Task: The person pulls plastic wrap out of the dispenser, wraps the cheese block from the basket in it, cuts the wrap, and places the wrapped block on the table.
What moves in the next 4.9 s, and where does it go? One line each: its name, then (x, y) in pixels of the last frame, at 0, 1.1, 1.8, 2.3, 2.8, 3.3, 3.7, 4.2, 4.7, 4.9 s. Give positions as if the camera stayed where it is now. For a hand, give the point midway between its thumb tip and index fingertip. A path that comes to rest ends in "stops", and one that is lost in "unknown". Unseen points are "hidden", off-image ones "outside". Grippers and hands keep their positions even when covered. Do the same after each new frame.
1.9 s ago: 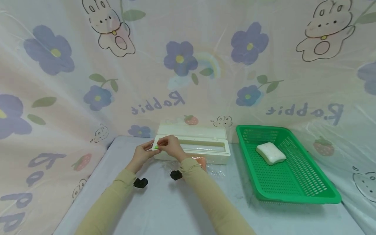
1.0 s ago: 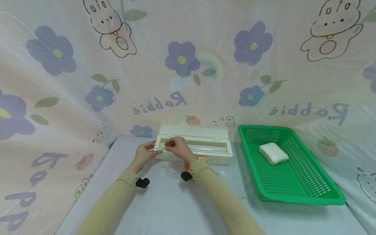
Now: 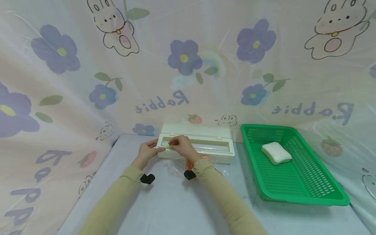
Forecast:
small green cutter slider: (167, 147) (190, 149) (193, 149) (217, 151) (230, 152) stops
clear plastic wrap sheet: (209, 166) (209, 166) (209, 166) (209, 166) (209, 166) (209, 166) (209, 166) (209, 166) (202, 178) (202, 178)
left hand: (163, 144) (162, 144) (163, 144) (162, 145) (162, 145) (161, 145) (160, 146) (159, 151) (165, 155) (168, 155)
right hand: (170, 146) (192, 149) (196, 150) (220, 152) (233, 154) (234, 153) (236, 150) (233, 165) (230, 164) (229, 163)

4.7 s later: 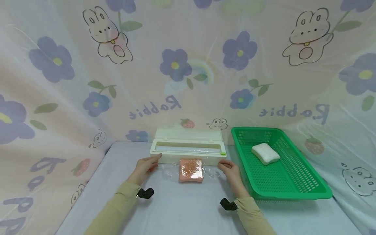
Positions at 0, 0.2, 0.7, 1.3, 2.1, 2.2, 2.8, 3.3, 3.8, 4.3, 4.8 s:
pink and orange cheese block: (191, 170) (191, 170) (191, 170) (191, 170) (191, 171) (191, 172) (191, 178) (197, 182) (196, 182) (193, 181) (190, 182)
clear plastic wrap sheet: (190, 170) (190, 171) (191, 171) (190, 172) (191, 171) (191, 172) (191, 178) (196, 182) (197, 183) (194, 185) (190, 186)
left hand: (159, 158) (162, 158) (162, 159) (161, 168) (174, 169) (174, 169) (171, 167) (174, 163) (177, 174) (182, 175) (182, 176)
right hand: (222, 165) (221, 163) (220, 163) (220, 168) (211, 171) (211, 172) (213, 181) (213, 200) (213, 180) (206, 184) (205, 183)

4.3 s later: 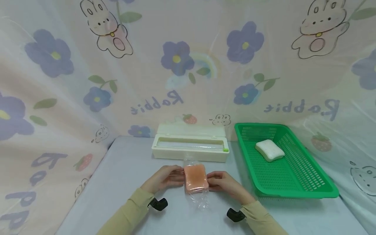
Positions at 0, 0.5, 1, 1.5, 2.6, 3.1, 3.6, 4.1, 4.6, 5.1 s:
left hand: (184, 171) (184, 173) (184, 174) (185, 174) (185, 176) (187, 177) (187, 178) (183, 168) (174, 163) (175, 167)
right hand: (208, 181) (208, 180) (196, 196) (194, 204) (194, 181) (198, 171) (202, 171) (202, 187) (206, 182) (210, 176)

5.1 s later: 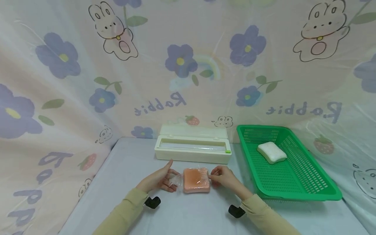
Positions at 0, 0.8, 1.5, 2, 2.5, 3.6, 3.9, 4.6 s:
left hand: (178, 168) (182, 169) (188, 176) (188, 177) (189, 178) (185, 171) (186, 164) (195, 175)
right hand: (212, 177) (208, 175) (206, 181) (194, 205) (192, 188) (208, 168) (212, 172) (206, 175)

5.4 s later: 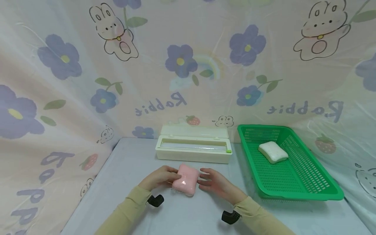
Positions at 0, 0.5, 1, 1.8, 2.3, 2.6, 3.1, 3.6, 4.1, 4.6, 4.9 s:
pink and orange cheese block: (186, 180) (179, 178) (159, 171) (146, 170) stops
clear plastic wrap sheet: (186, 180) (179, 178) (159, 171) (146, 170) stops
left hand: (183, 176) (174, 174) (152, 169) (138, 169) (143, 151) (156, 146) (169, 145) (174, 147) (174, 147) (170, 143) (167, 142)
right hand: (203, 171) (200, 171) (202, 170) (210, 170) (215, 163) (217, 153) (220, 144) (222, 149) (221, 152) (222, 147) (221, 146)

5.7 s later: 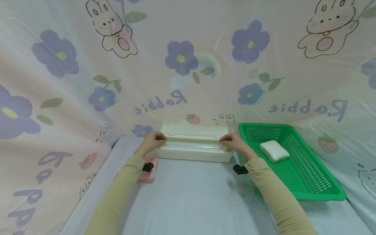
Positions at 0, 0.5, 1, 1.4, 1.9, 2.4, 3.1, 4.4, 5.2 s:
clear plastic wrap on a roll: (193, 144) (194, 144) (194, 144) (194, 143) (194, 141) (194, 139) (194, 136) (194, 131) (194, 126)
left hand: (167, 141) (167, 141) (166, 141) (165, 138) (165, 135) (165, 132) (164, 126) (163, 114) (161, 107)
right hand: (223, 143) (222, 149) (225, 145) (225, 141) (226, 138) (226, 133) (227, 128) (231, 117) (233, 107)

